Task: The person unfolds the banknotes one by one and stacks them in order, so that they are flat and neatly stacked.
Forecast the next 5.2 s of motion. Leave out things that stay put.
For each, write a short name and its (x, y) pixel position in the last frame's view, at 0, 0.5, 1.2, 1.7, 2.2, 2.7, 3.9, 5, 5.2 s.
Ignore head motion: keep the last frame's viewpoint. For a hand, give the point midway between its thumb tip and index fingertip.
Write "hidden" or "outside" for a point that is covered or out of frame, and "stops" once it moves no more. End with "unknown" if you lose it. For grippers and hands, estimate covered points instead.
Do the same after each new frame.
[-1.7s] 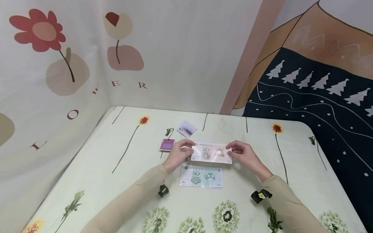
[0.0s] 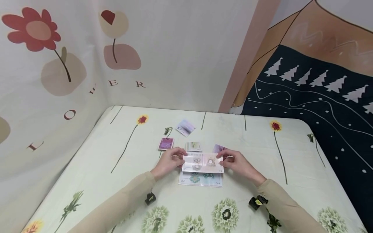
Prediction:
pink 20 banknote: (203, 162) (202, 169) (201, 172) (201, 174) stops
left hand: (180, 160) (179, 164) (178, 167) (179, 170) (178, 172) (179, 172) (179, 172) (179, 172) (180, 167)
right hand: (214, 161) (213, 168) (213, 169) (214, 170) (212, 171) (211, 172) (210, 173) (212, 175) (213, 171)

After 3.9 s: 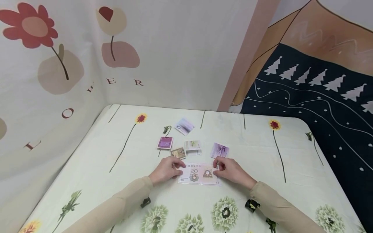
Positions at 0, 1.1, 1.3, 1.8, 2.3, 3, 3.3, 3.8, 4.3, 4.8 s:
left hand: (179, 171) (178, 171) (179, 166) (171, 143) (164, 131) (166, 126) (170, 126) (173, 128) (175, 128) (179, 127)
right hand: (209, 172) (211, 174) (212, 170) (208, 151) (199, 142) (188, 132) (187, 132) (188, 133) (188, 133) (188, 129)

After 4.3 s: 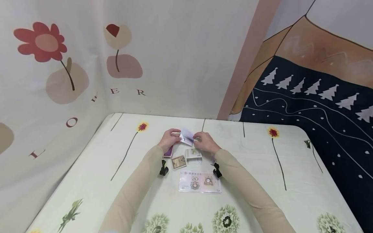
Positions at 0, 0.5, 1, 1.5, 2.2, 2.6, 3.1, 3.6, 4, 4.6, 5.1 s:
blue 10 banknote: (186, 137) (188, 134) (194, 133) (198, 134) (201, 142) (204, 143) (204, 144) (203, 150) (203, 155) (203, 163) (202, 167)
left hand: (175, 136) (180, 135) (188, 136) (193, 138) (188, 135) (187, 141) (183, 142) (182, 148) (182, 152) (182, 160) (181, 164)
right hand: (188, 140) (188, 137) (191, 133) (198, 135) (208, 139) (213, 140) (215, 141) (213, 148) (213, 153) (214, 160) (213, 166)

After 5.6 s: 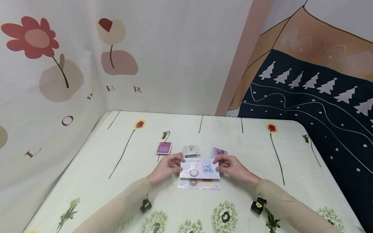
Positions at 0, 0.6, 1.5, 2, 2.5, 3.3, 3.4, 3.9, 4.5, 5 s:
blue 10 banknote: (199, 168) (199, 170) (199, 173) (198, 175) (198, 176) (199, 177) stops
left hand: (178, 166) (177, 168) (177, 170) (177, 173) (177, 174) (177, 176) (177, 176) (177, 177) (178, 175) (184, 167)
right hand: (211, 168) (211, 169) (210, 171) (210, 173) (208, 171) (208, 172) (208, 173) (208, 174) (210, 175) (217, 163)

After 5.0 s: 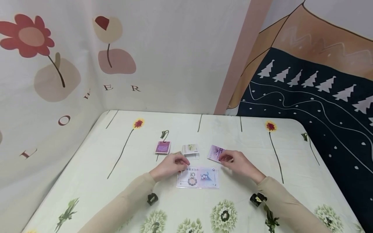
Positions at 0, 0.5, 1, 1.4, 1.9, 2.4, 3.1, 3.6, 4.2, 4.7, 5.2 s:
left hand: (183, 167) (193, 163) (202, 159) (206, 158) (208, 155) (208, 154) (209, 151) (211, 150) (209, 146) (200, 145) (193, 146)
right hand: (216, 162) (218, 153) (215, 153) (216, 154) (217, 155) (217, 155) (211, 157) (211, 156) (213, 154) (219, 149) (222, 150)

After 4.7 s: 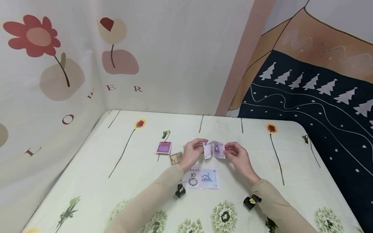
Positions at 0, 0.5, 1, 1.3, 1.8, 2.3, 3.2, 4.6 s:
purple 5 banknote: (214, 150) (213, 151) (212, 152) (211, 153) (208, 157) (205, 165) (200, 174) (198, 177)
left hand: (201, 145) (194, 146) (193, 151) (190, 153) (187, 155) (184, 162) (178, 172) (179, 176)
right hand: (220, 150) (223, 151) (223, 151) (222, 152) (219, 156) (216, 163) (211, 173) (208, 176)

